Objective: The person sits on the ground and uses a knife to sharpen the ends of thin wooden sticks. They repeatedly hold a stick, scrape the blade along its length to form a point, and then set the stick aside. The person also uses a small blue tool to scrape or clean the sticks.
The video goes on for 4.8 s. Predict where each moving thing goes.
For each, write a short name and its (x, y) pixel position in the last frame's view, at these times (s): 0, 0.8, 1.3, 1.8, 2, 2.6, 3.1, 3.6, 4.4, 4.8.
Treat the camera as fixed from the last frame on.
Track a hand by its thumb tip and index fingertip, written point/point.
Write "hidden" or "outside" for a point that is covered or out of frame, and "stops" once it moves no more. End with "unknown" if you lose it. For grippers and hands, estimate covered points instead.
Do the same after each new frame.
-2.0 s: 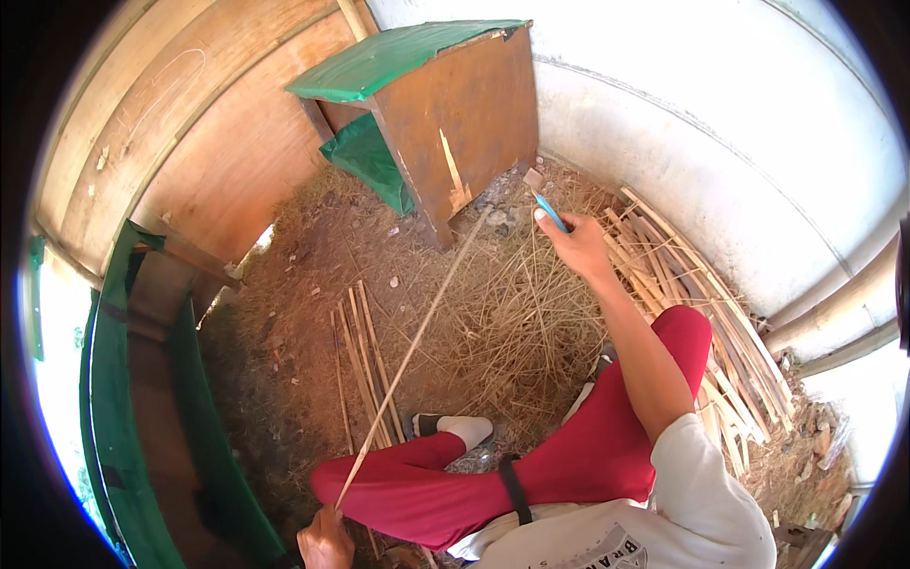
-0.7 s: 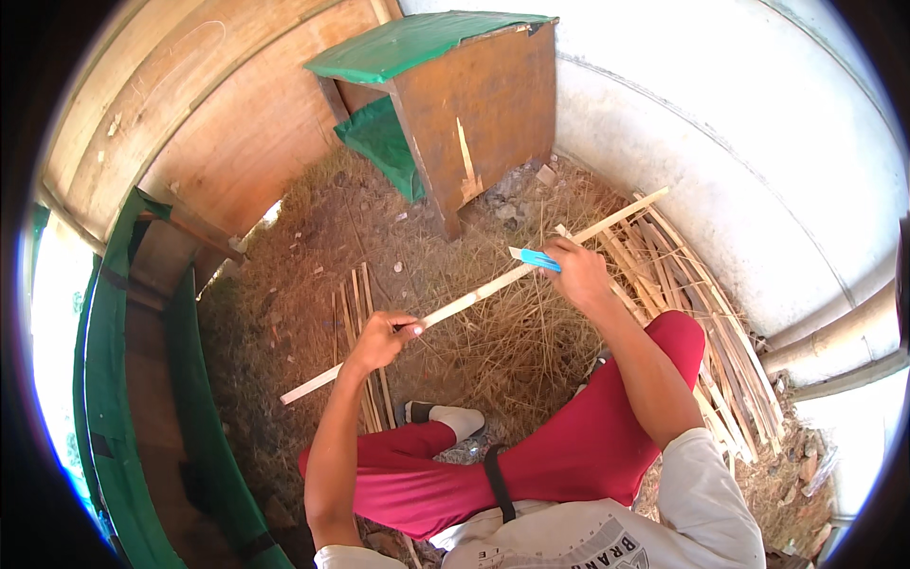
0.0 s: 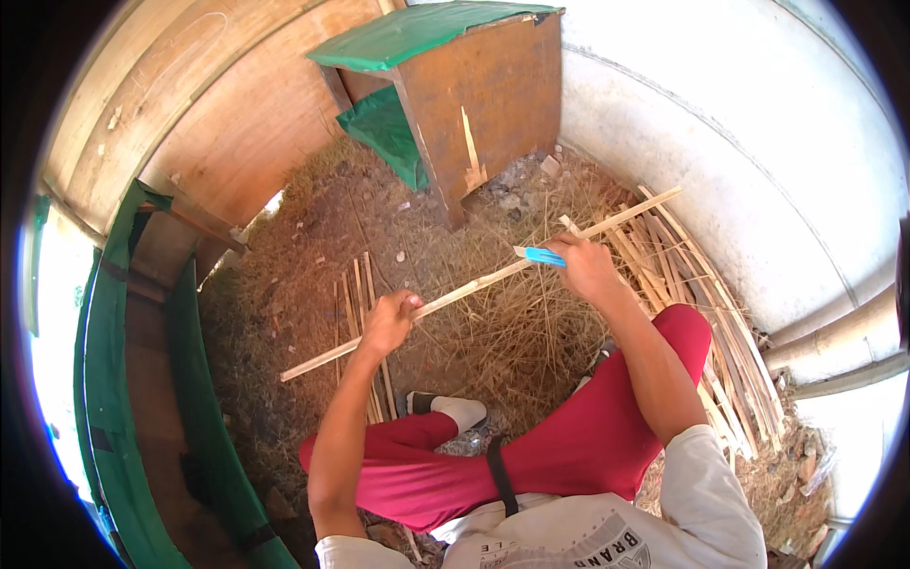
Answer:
long thin bamboo strip: (472, 287) (514, 250) (513, 239) (498, 229) (493, 228) (564, 98) (548, 169) (580, 198) (411, 321) (354, 304)
blue utility knife: (545, 257) (563, 244) (569, 240) (574, 232) (574, 234) (576, 159) (586, 167) (613, 196) (477, 263) (493, 391)
left hand: (414, 300)/(415, 310) (349, 342)/(351, 359) (324, 415)/(307, 411) (349, 482)/(330, 462) (328, 479)/(310, 464) (322, 463)/(308, 459) (396, 408)/(367, 386) (395, 390)/(367, 366) (335, 447)/(262, 359) (118, 309)/(173, 310)
right hand: (560, 261)/(548, 251) (561, 252)/(568, 256) (566, 247)/(570, 249) (568, 242)/(573, 242) (566, 240)/(573, 241) (556, 147)/(543, 147) (554, 162)/(549, 179) (578, 198)/(576, 211) (459, 279)/(455, 292) (487, 427)/(494, 409)

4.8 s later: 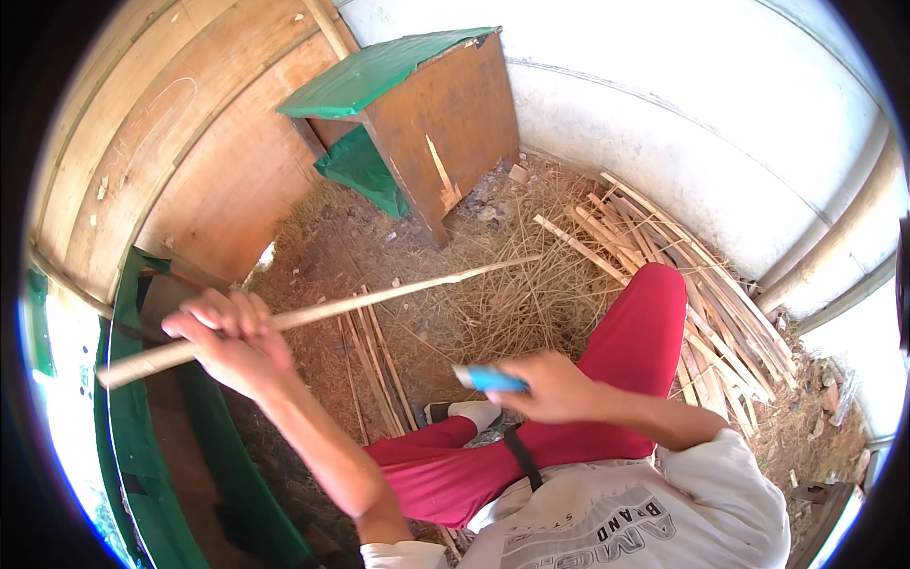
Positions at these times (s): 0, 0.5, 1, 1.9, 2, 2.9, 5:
long thin bamboo strip: (363, 300) (342, 232) (293, 248) (387, 194) (386, 194) (427, 180) (383, 186)
blue utility knife: (498, 380) (567, 453) (577, 452) stops
long dark-handled machete: hidden hidden hidden (668, 459) (669, 459) (600, 210) (444, 233)
left hand: (163, 326)/(213, 323) (131, 149)/(163, 181) (73, 173)/(70, 221) (263, 44)/(273, 91) (274, 51)/(284, 95) (349, 19)/(381, 61) (272, 76)/(277, 112)
right hand: (493, 400)/(497, 385) (595, 436)/(590, 425) (656, 438)/(667, 432) (666, 455)/(665, 467) (666, 455)/(665, 466) (638, 271)/(634, 280) (473, 280)/(479, 295)

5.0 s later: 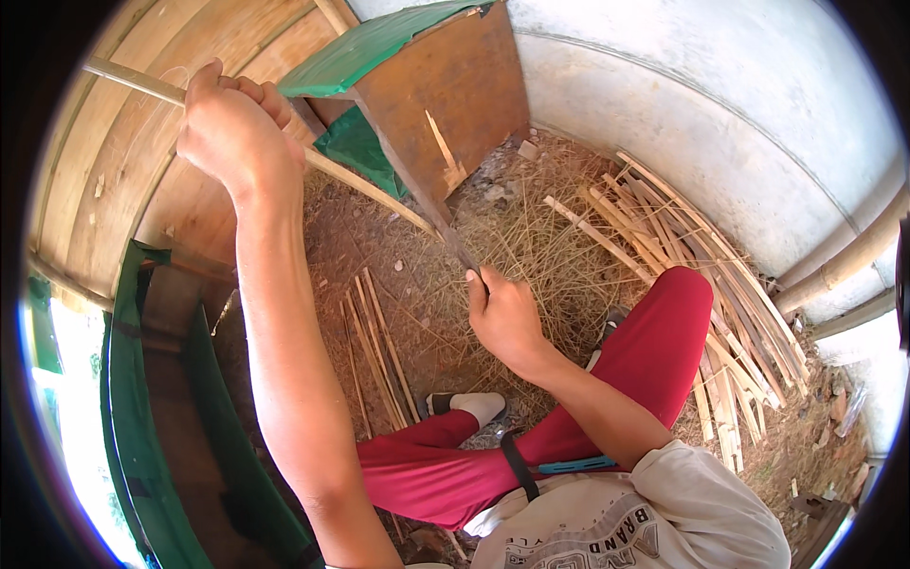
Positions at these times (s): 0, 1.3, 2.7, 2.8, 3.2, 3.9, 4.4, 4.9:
long thin bamboo strip: (355, 181) (361, 217) (382, 201) (377, 202) (373, 196) (291, 208) (370, 189) (379, 167)
long dark-handled machete: (441, 223) (454, 244) (521, 291) (514, 290) (528, 304) (529, 276) (508, 250) (453, 222)
left hand: (218, 66)/(220, 109) (208, 64)/(200, 140) (231, 38)/(214, 99) (230, 38)/(216, 98) (240, 25)/(231, 82) (89, 118)/(95, 154) (190, 39)/(244, 77) (215, 24)/(267, 73)
right hand: (473, 277)/(481, 292) (497, 298)/(501, 304) (541, 320)/(549, 329) (532, 314)/(540, 324) (545, 337)/(553, 340) (542, 305)/(546, 321) (531, 286)/(535, 307) (497, 267)/(509, 286)

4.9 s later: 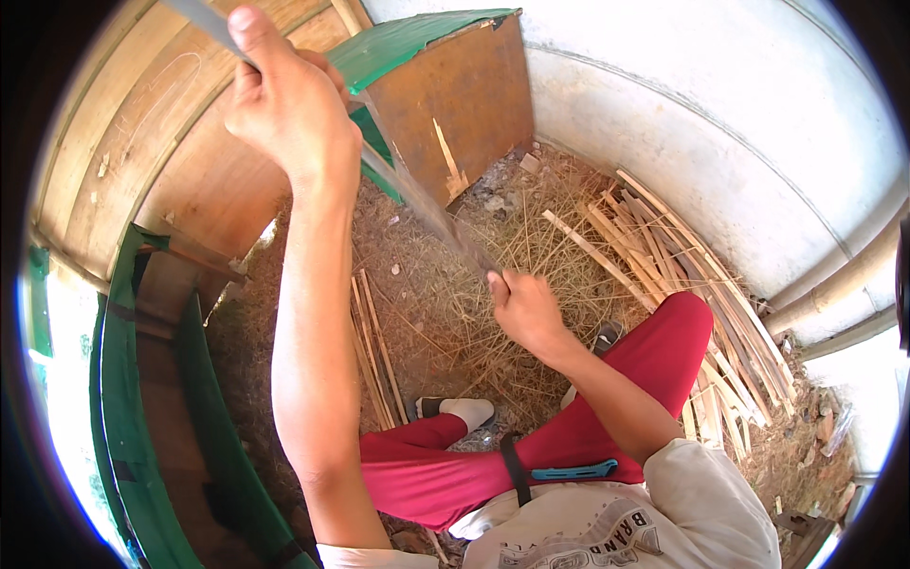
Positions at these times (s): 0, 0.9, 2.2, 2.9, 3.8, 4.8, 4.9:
long thin bamboo strip: (391, 175) (390, 195) (400, 191) (395, 189) (411, 203) (391, 217) (383, 220)
long dark-handled machete: (452, 232) (447, 227) (472, 232) (459, 233) (491, 275) (516, 309) (516, 308)
left hand: (245, 20)/(291, 75) (223, 43)/(278, 101) outside/(327, 50) (239, 2)/(309, 64) (190, 72)/(261, 121) (162, 141)/(218, 166) (163, 156)/(218, 177)
right hand: (492, 277)/(503, 296) (482, 270)/(493, 290) (504, 271)/(512, 287) (487, 266)/(498, 286) (514, 310)/(526, 326) (533, 335)/(541, 347) (534, 331)/(543, 341)

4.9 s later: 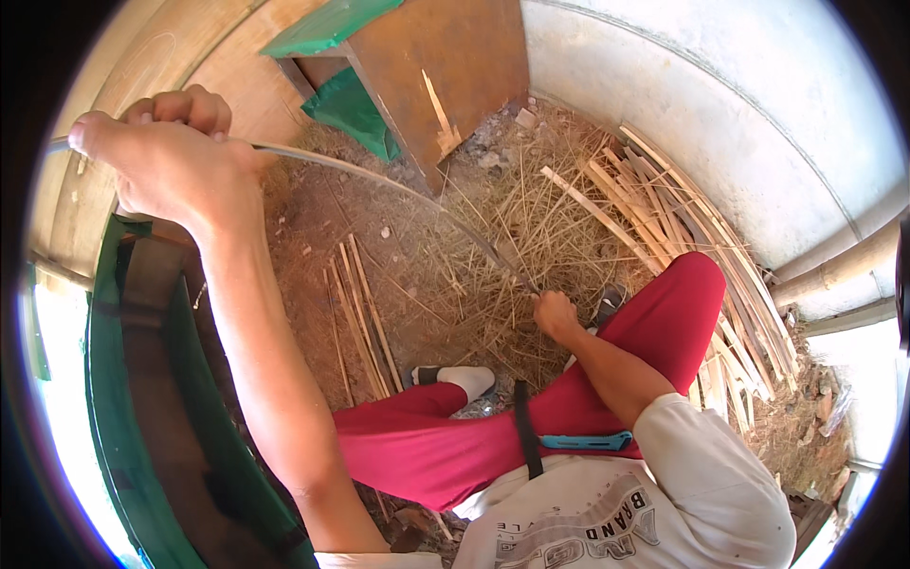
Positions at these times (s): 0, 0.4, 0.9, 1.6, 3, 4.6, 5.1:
long thin bamboo strip: (363, 172) (362, 172) (348, 188) (223, 288) (392, 296) (250, 172) (368, 121)
long dark-handled machete: (515, 270) (533, 286) (547, 296) (519, 291) (682, 401) (607, 165) (547, 161)
right hand: (535, 295)/(544, 306) (545, 310)/(554, 323) (554, 319)/(564, 330) (534, 305)/(536, 322) (687, 391)/(673, 407) (659, 259)/(643, 278) (597, 249)/(591, 277)

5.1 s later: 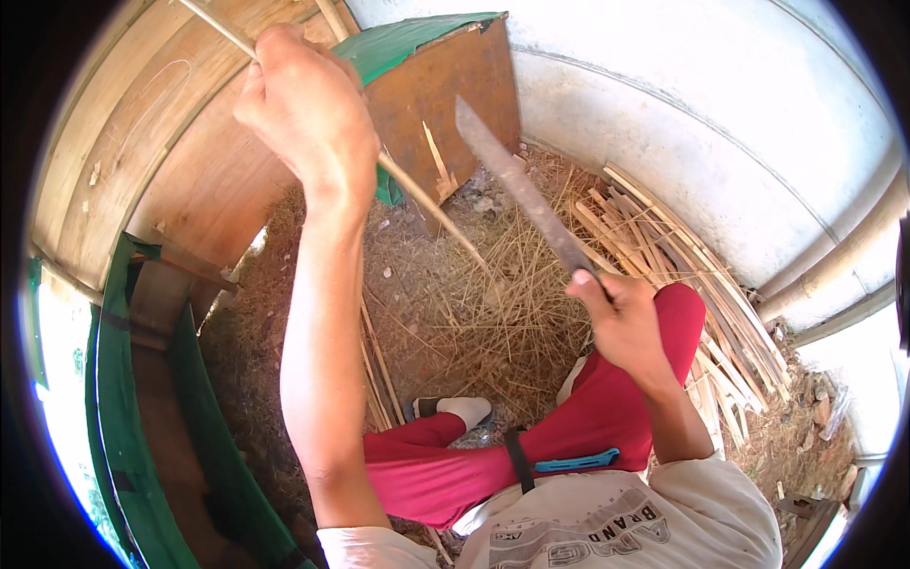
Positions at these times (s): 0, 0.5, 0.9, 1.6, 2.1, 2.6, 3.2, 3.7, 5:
long thin bamboo strip: (398, 174) (392, 172) (399, 176) (394, 186) (380, 194) (367, 210) (378, 224) (382, 215) (370, 232)
long dark-handled machete: (533, 203) (446, 227) (478, 254) (452, 221) (433, 213) (428, 219) (440, 256) (461, 266) (509, 320)
left hand: (283, 43)/(325, 66) (271, 59)/(306, 83) (261, 56)/(299, 73) (255, 85)/(268, 111) (231, 103)/(244, 144) (223, 121)/(230, 170) (240, 89)/(242, 159) (240, 80)/(241, 145) (202, 120)/(202, 170)
right hand: (576, 275)/(573, 300) (491, 283)/(501, 304) (501, 292)/(510, 303) (489, 289)/(498, 314) (473, 282)/(480, 300) (468, 285)/(477, 299) (478, 309)/(486, 321) (496, 316)/(504, 328) (516, 331)/(526, 340)

